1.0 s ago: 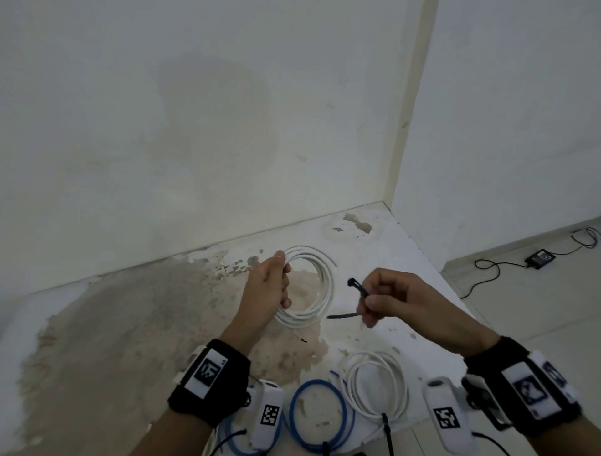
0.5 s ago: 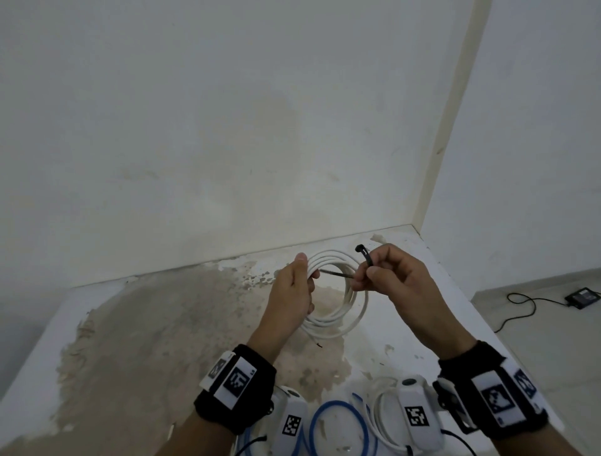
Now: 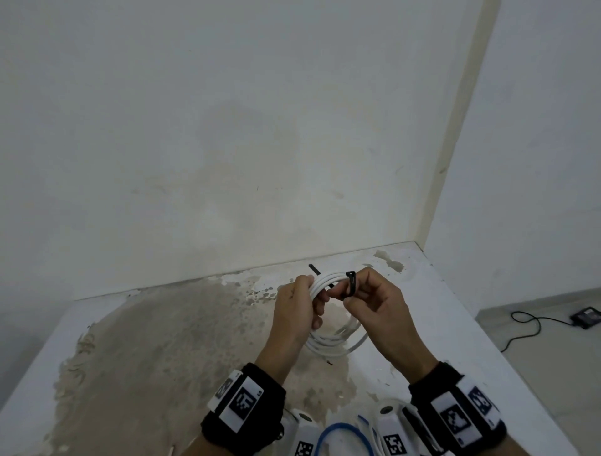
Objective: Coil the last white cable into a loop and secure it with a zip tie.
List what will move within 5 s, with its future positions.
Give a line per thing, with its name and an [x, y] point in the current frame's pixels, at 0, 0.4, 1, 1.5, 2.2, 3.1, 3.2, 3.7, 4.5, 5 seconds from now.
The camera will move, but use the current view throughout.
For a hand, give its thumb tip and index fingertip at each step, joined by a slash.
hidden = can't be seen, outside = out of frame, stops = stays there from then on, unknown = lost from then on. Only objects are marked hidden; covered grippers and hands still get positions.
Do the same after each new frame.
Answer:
coiled white cable: [335, 314] [330, 327] [323, 340] [323, 344] [314, 355] [335, 354] [338, 355] [329, 356] [289, 379] [182, 416]
black zip tie: [338, 282] [325, 286] [326, 287] [328, 291] [328, 306] [341, 285] [343, 287] [322, 282] [286, 310] [176, 352]
left hand: [310, 280]/[327, 299] [307, 275]/[326, 271] [317, 287]/[331, 274] [318, 291]/[332, 279] [317, 299]/[329, 291] [335, 297]/[335, 311] [335, 296]/[339, 307] [321, 288]/[323, 298] [280, 319]/[279, 334] [136, 399]/[155, 406]
right hand: [347, 300]/[344, 295] [338, 289]/[338, 288] [330, 284]/[328, 276] [333, 288]/[329, 275] [336, 293]/[331, 290] [353, 254]/[351, 254] [355, 255]/[350, 253] [336, 308]/[322, 311] [281, 302]/[290, 315] [227, 366]/[224, 365]

